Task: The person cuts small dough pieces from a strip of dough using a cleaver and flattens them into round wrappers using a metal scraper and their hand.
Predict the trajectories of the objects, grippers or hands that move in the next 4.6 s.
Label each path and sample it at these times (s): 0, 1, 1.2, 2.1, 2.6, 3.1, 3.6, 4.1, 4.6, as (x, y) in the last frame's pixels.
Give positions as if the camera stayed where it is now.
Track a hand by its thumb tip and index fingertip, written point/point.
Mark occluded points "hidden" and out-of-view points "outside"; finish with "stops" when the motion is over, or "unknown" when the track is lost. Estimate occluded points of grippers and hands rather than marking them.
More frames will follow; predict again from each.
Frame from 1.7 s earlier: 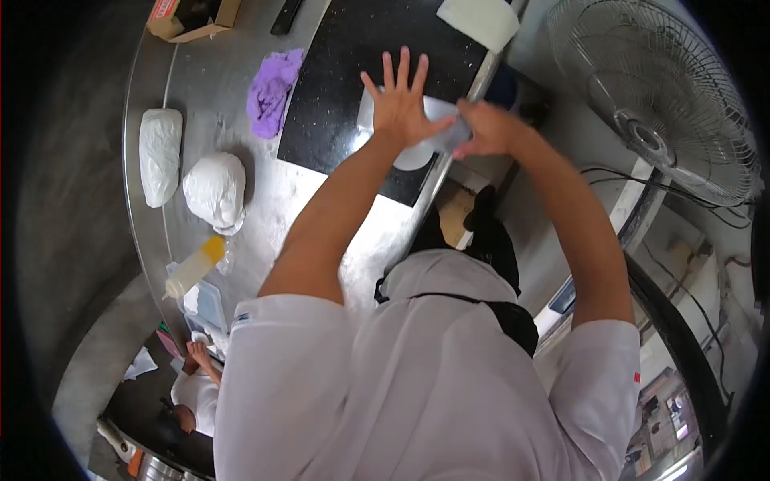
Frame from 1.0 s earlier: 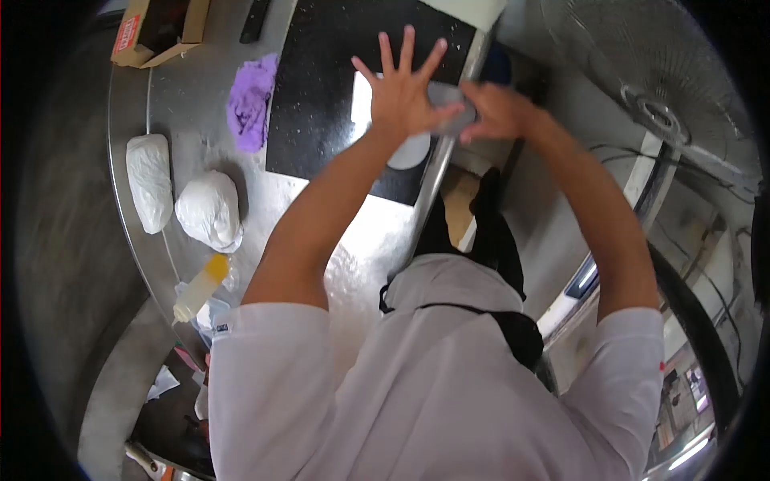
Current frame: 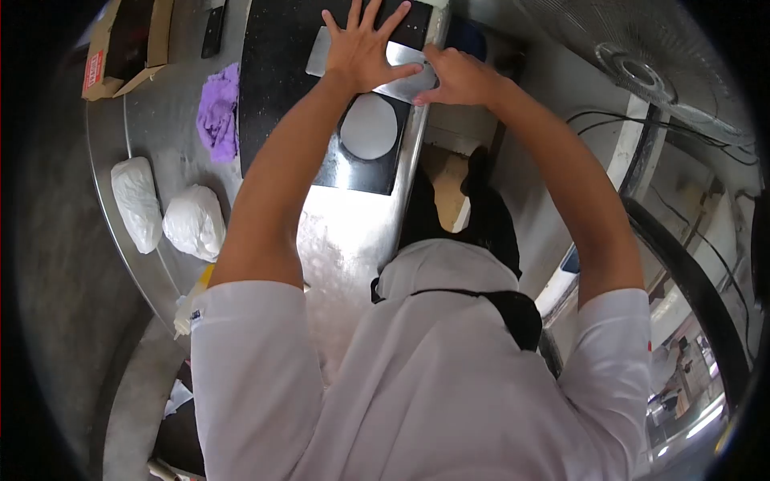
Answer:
green-handled steel cleaver: (375, 66) (375, 88) (370, 45) (440, 133) (384, 152) (381, 37) (364, 33) stops
round white dough wrapper: (368, 126) (368, 126) (368, 126) (342, 146) (317, 129) (269, 141) (269, 142) (267, 142) (280, 138)
left hand: (419, 67)/(405, 1) (406, 86)/(417, 31) (403, 46)/outside (328, 147)/(329, 137) (297, 134)/(295, 126) (267, 147)/(240, 150) (291, 144)/(241, 156) (282, 145)/(237, 160) (268, 143)/(258, 152)
right hand: (417, 102)/(430, 62) (412, 127)/(421, 78) (402, 77)/(413, 39) (464, 176)/(471, 148) (421, 180)/(418, 145) (428, 49)/(424, 34) (410, 39)/(408, 28) (415, 41)/(412, 27) (416, 42)/(413, 28)

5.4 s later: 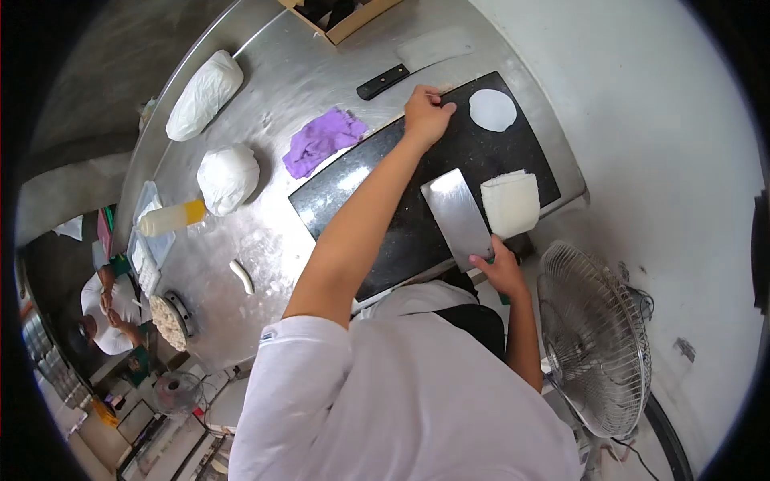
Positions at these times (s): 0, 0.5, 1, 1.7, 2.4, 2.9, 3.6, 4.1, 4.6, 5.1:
green-handled steel cleaver: (458, 219) (408, 227) (248, 291) (260, 283) (461, 312) (479, 328) (512, 217) (518, 243) (460, 342) (381, 280)
round white dough wrapper: hidden hidden hidden (239, 295) (380, 280) (384, 271) hidden hidden (383, 270) (383, 270)
left hand: (451, 107)/(435, 93) (255, 297)/(243, 291) (247, 299)/(242, 296) (238, 295)/(235, 297) (373, 286)/(382, 278) (380, 268)/(390, 249) (424, 293)/(420, 248) (423, 276)/(418, 241) (416, 219)/(405, 179) (409, 282)/(407, 238)
right hand: (472, 259)/(482, 243) (430, 265)/(435, 247) (272, 298)/(267, 289) (284, 309)/(284, 295) (434, 343)/(449, 340) (453, 355)/(464, 347) (506, 239)/(503, 239) (509, 271)/(506, 272) (449, 366)/(447, 370) (392, 307)/(405, 293)

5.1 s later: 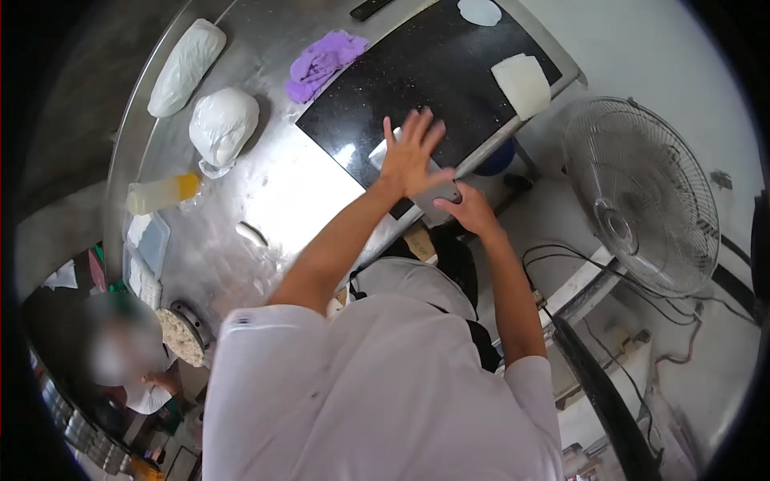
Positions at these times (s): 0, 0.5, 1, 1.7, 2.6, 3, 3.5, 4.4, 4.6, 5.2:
green-handled steel cleaver: (417, 178) (428, 137) (436, 132) (431, 161) (431, 164) (443, 142) (444, 154) (436, 151) (452, 125) (445, 142)
left hand: (449, 169)/(437, 120) (461, 146)/(463, 91) (454, 164)/(478, 116) (450, 185)/(483, 134) (457, 184)/(482, 137) (470, 154)/(483, 104) (466, 165)/(483, 118) (458, 163)/(489, 126) (469, 142)/(501, 110) (465, 159)/(499, 129)
right hand: (437, 207)/(445, 192) (436, 193)/(463, 167) (433, 195)/(463, 170) (422, 217)/(457, 200) (441, 212)/(465, 185) (461, 189)/(483, 157) (456, 202)/(476, 166) (439, 199)/(469, 172) (452, 175)/(480, 154) (445, 189)/(474, 165)

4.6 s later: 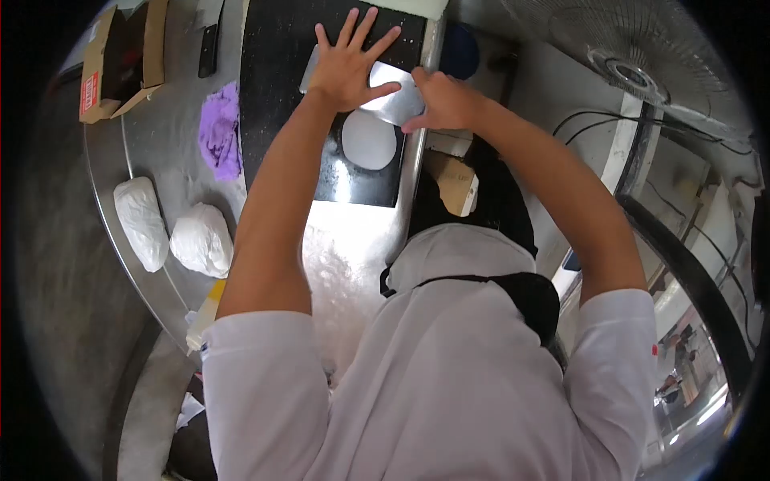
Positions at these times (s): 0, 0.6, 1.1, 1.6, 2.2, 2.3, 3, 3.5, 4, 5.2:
green-handled steel cleaver: (368, 88) (376, 109) (381, 36) (388, 194) (405, 157) (392, 139) (380, 82) (299, 247) (291, 288) (506, 84)
round white dough wrapper: (369, 139) (369, 139) (369, 139) (370, 156) (278, 120) (276, 76) outside stops
left hand: (400, 88)/(403, 32) (410, 109)/(416, 54) (365, 123)/(391, 88) (356, 140)/(363, 130) (273, 123)/(261, 113) (277, 77)/(265, 68) (236, 71)/(224, 72) (301, 309)/(292, 305) (307, 305)/(299, 309) (375, 147)/(369, 137)
right hand: (409, 135)/(424, 89) (413, 154)/(426, 105) (404, 72)/(411, 51) (425, 219)/(428, 194) (448, 176)/(450, 152) (440, 152)/(439, 127) (433, 90)/(427, 71) (327, 233)/(315, 222) (301, 272)/(289, 269) (511, 144)/(522, 127)

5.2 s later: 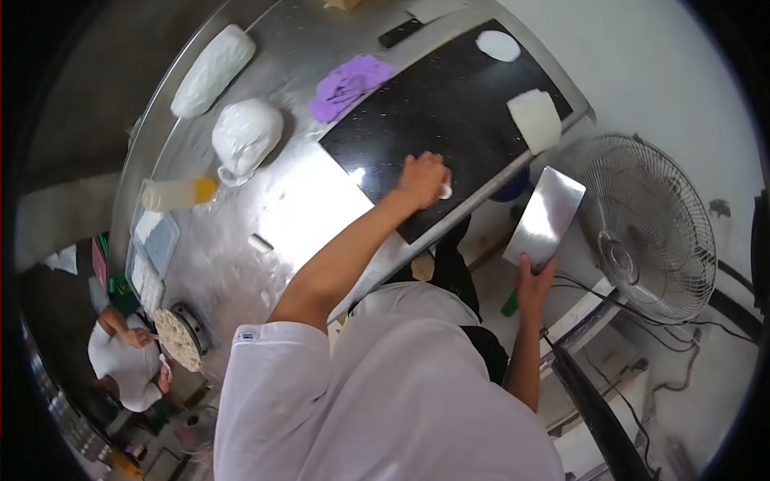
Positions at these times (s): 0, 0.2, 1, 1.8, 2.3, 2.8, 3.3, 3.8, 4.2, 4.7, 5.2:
green-handled steel cleaver: (545, 219) (546, 231) (563, 125) (548, 255) (453, 217) (459, 155) (458, 154) (462, 149) (464, 164) (467, 160) (473, 156)
left hand: (441, 194)/(444, 185) (440, 182)/(444, 158) (491, 195)/(480, 156) (481, 120)/(457, 94) (485, 148)/(466, 117) (487, 173)/(496, 127) (486, 174)/(506, 128) (490, 170)/(505, 123) (492, 188)/(511, 139) (498, 180)/(508, 126) (499, 174)/(512, 122)
right hand: (523, 256)/(534, 252) (531, 264)/(541, 259) (552, 145)/(550, 148) (533, 283)/(526, 287) (459, 234)/(469, 230) (465, 201)/(487, 183) (461, 199)/(486, 179) (465, 200)/(491, 179) (468, 211)/(492, 190) (482, 200)/(501, 171) (483, 203)/(499, 171)

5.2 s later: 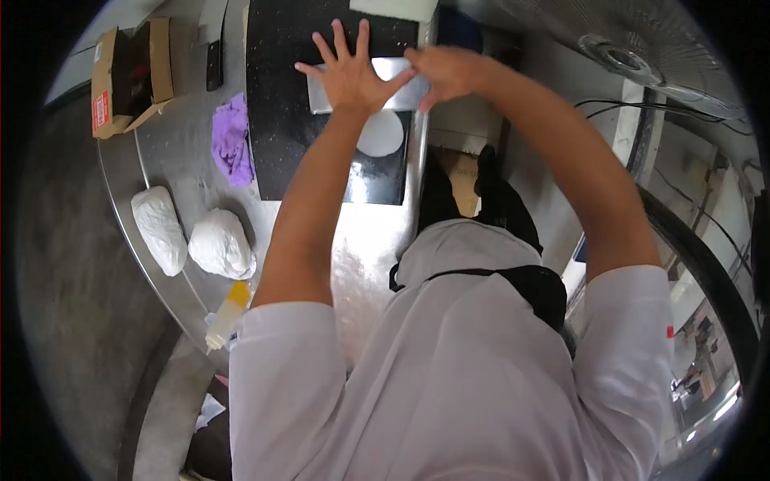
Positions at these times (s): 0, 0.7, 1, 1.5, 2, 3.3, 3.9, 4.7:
green-handled steel cleaver: (371, 85) (383, 90) (387, 101) (378, 104) (371, 89) (393, 189) (371, 144) (295, 87)
round white dough wrapper: (380, 133) (380, 133) (380, 133) (380, 133) (380, 133) (376, 138) (253, 51) outside
left hand: (412, 75)/(365, 21) (428, 76)/(381, 25) (431, 92)/(396, 34) (420, 107)/(405, 45) (406, 91)/(410, 36) (361, 129)/(364, 120) (255, 52)/(241, 47) (246, 17)/(233, 18)
right hand: (425, 114)/(412, 69) (436, 119)/(425, 75) (437, 134)/(431, 89) (427, 145)/(426, 101) (410, 132)/(420, 92) (431, 211)/(429, 184) (422, 154)/(416, 130) (343, 91)/(328, 79)

